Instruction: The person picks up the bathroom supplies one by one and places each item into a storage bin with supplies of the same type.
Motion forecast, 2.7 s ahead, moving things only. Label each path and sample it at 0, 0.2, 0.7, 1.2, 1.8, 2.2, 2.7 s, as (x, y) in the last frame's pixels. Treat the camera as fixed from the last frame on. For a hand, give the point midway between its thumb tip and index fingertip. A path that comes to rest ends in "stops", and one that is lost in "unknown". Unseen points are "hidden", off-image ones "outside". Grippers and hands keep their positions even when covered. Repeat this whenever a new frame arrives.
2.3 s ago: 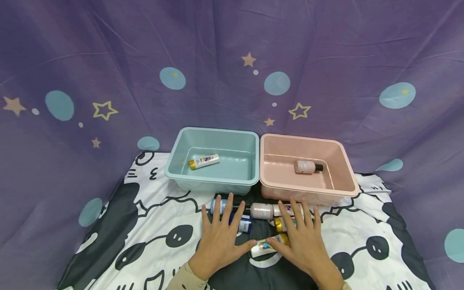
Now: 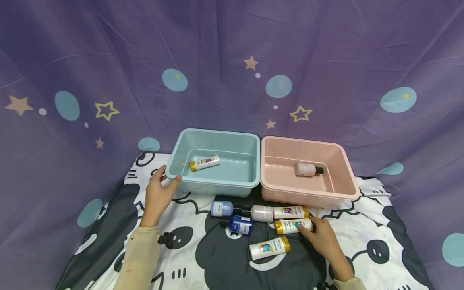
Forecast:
white shampoo bottle with gold cap and blue label: (294, 226) (295, 226) (293, 227) (294, 227) (287, 199) (266, 165) (237, 134)
right hand: (298, 223) (298, 224) (299, 222) (303, 220) (300, 195) (279, 159) (247, 128)

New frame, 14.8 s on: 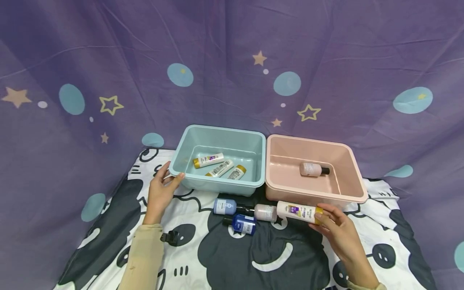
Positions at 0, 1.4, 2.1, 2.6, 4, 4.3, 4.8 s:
white shampoo bottle with gold cap and purple label: (300, 213) (250, 146) (235, 129) (236, 134) (236, 169) stops
right hand: (310, 209) (259, 139) (241, 121) (239, 124) (288, 148) (296, 163) (310, 181)

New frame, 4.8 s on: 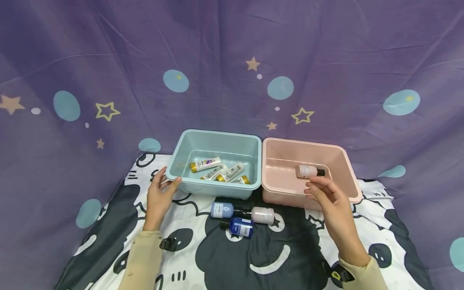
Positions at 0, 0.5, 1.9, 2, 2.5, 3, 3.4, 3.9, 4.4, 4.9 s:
light blue bottle with black cap: (225, 210) (225, 210) (226, 210) (226, 210) (227, 210) (224, 209) (229, 207) (253, 186) (290, 158) (317, 146)
left hand: (167, 172) (171, 184) (210, 204) (210, 205) (210, 205) (208, 205) (210, 202) (232, 180) (271, 151) (300, 139)
right hand: (305, 182) (326, 190) (353, 193) stops

